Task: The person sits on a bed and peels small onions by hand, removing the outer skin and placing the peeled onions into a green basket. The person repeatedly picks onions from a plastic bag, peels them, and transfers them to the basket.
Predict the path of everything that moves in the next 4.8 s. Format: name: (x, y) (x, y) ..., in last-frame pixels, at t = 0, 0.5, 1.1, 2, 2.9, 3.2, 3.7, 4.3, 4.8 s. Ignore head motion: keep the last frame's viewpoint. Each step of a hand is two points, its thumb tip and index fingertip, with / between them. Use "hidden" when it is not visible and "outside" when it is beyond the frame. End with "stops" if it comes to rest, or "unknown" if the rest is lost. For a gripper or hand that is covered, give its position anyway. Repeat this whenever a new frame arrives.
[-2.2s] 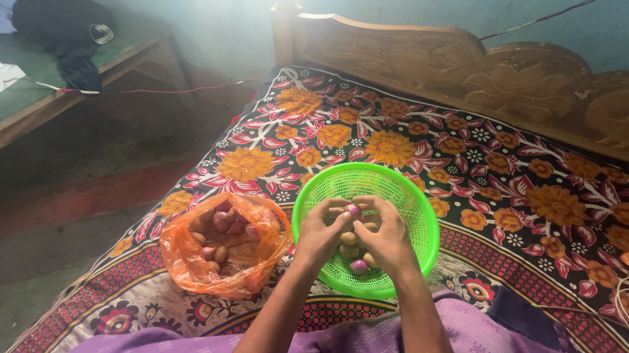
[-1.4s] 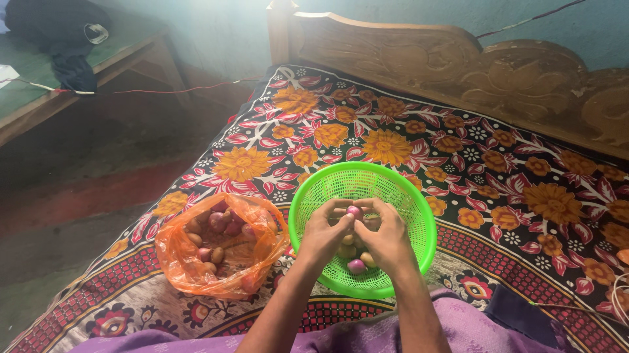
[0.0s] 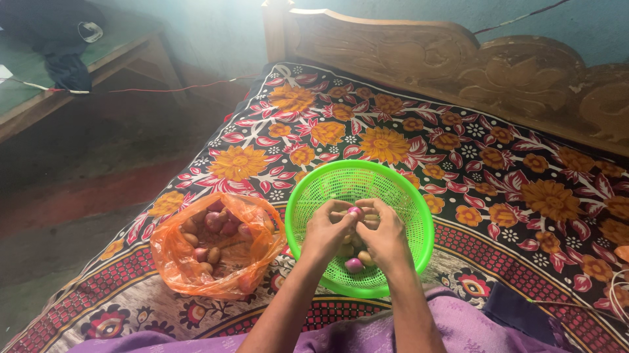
small purple onion: (355, 212) (360, 213) (356, 214) (353, 220) (350, 223) (349, 222) (346, 224) (349, 225) (352, 227)
left hand: (356, 214)/(350, 208) (350, 214)/(350, 207) (356, 215)/(350, 210) (350, 222)/(349, 215) (347, 221)/(346, 213) (345, 217)/(344, 211) (340, 214)/(338, 208) (335, 214)/(334, 207) (325, 215)/(323, 204)
right hand: (356, 222)/(359, 204) (358, 223)/(362, 208) (356, 222)/(361, 210) (358, 227)/(361, 216) (358, 221)/(361, 211) (354, 215)/(359, 207) (349, 213)/(353, 205) (342, 215)/(347, 202) (331, 219)/(335, 203)

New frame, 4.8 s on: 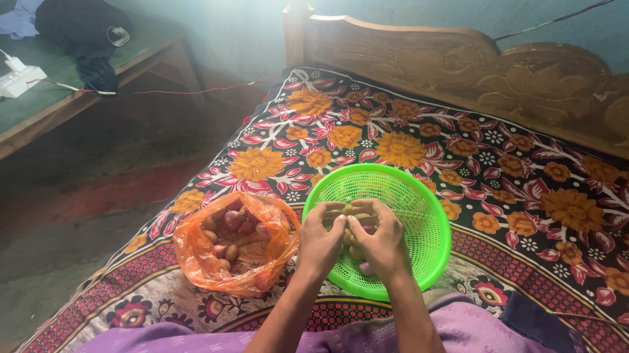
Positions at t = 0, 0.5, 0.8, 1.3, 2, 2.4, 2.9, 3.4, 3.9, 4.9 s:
left hand: (342, 216)/(341, 205) (334, 216)/(332, 204) (329, 219)/(327, 207) (319, 225)/(317, 211) (303, 231)/(303, 219) (295, 237)/(293, 221) (281, 242)/(279, 225) (262, 246)/(260, 231) (252, 245)/(248, 232) (240, 241)/(232, 229)
right hand: (349, 220)/(353, 205) (342, 219)/(346, 204) (335, 221)/(339, 206) (324, 227)/(325, 209) (308, 235)/(309, 217) (297, 240)/(296, 223) (290, 246)/(288, 228) (279, 250)/(277, 233) (270, 253)/(266, 237) (254, 249)/(250, 231)

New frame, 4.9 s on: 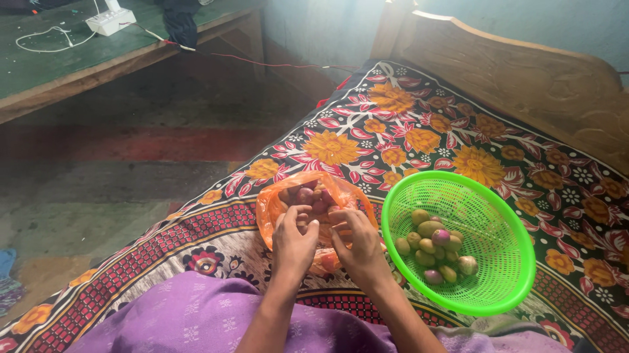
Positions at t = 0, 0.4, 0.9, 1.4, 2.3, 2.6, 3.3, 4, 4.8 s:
left hand: (315, 221)/(308, 208) (305, 223)/(300, 208) (295, 222)/(295, 208) (294, 227)/(292, 212) (304, 227)/(297, 214) (303, 226)/(297, 214) stops
right hand: (332, 232)/(332, 214) (327, 232)/(324, 215) (321, 231)/(320, 215) (312, 231)/(309, 217) (305, 235)/(301, 219) (299, 239)/(302, 223) (300, 240)/(304, 219) (303, 229)/(307, 220) (303, 228)/(309, 216)

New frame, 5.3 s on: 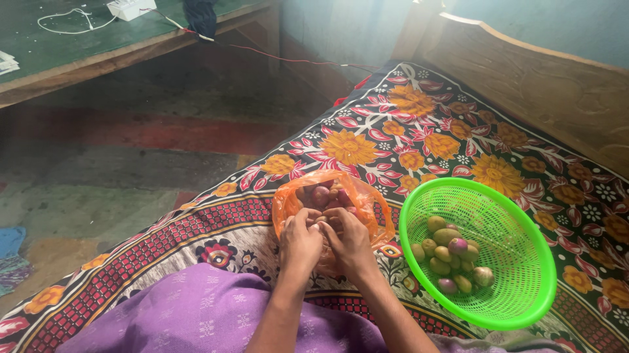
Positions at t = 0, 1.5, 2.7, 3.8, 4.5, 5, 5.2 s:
small brown potato: (320, 220) (324, 216) (324, 215) (330, 214) (332, 213) (337, 213) (338, 213)
left hand: (318, 224)/(317, 216) (318, 215)/(316, 217) (321, 215)/(322, 211) (324, 213)/(326, 211) (330, 212)/(331, 209) (334, 211)/(335, 212) (335, 212)/(335, 213)
right hand: (321, 224)/(324, 214) (324, 225)/(327, 211) (328, 224)/(329, 208) (333, 220)/(336, 210) (336, 223)/(340, 207) (341, 227)/(343, 210) (341, 226)/(342, 210)

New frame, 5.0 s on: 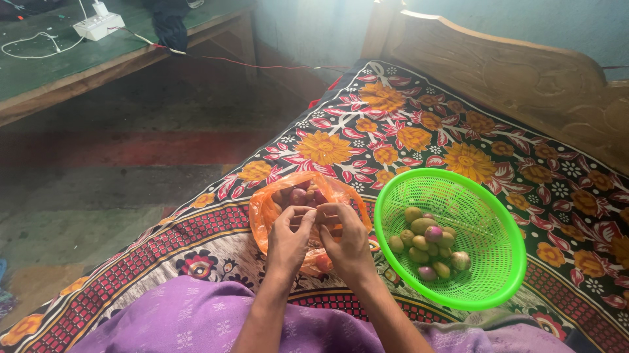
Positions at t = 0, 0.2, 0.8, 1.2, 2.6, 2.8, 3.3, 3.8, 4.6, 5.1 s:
small brown potato: (314, 213) (316, 213) (319, 213) (320, 213) (327, 214) (328, 214) (331, 214) (335, 216) (342, 217) (345, 219)
left hand: (312, 211)/(313, 213) (313, 212)/(314, 213) (315, 216)/(320, 207) (317, 213)/(322, 209) (324, 216)/(327, 210) (325, 216)/(329, 212) (329, 218)/(331, 210) (330, 219)/(333, 211) (335, 223)/(337, 209) (340, 224)/(343, 212)
right hand: (320, 226)/(320, 209) (319, 226)/(319, 209) (322, 224)/(324, 208) (323, 223)/(327, 209) (329, 222)/(335, 208) (330, 222)/(337, 208) (335, 223)/(338, 209) (338, 225)/(340, 207) (344, 227)/(346, 210) (348, 229)/(351, 209)

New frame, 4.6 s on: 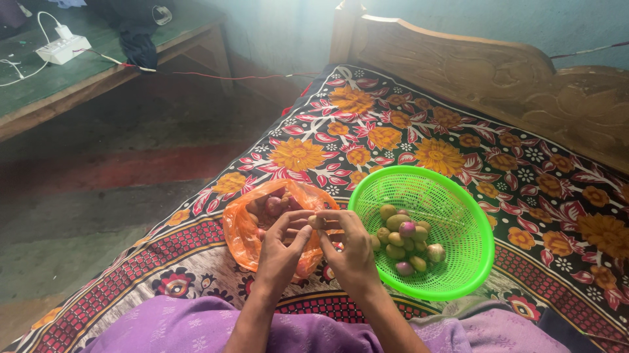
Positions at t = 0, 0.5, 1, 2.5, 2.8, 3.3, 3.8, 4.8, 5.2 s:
small brown potato: (316, 222) (319, 223) (322, 224) (329, 228) (332, 226) (338, 225) (350, 223) (363, 220) (369, 218)
left hand: (310, 228)/(312, 214) (315, 229)/(318, 216) (317, 228)/(320, 218) (326, 232)/(328, 223) (328, 231)/(330, 218) (335, 229)/(337, 220) (344, 224)/(345, 217) (357, 221)/(359, 215) (367, 222)/(367, 211)
right hand: (318, 231)/(318, 215) (322, 232)/(323, 213) (326, 233)/(326, 215) (333, 233)/(336, 220) (337, 233)/(338, 219) (343, 233)/(346, 216) (354, 235)/(354, 215) (368, 230)/(370, 214) (375, 227)/(376, 212)

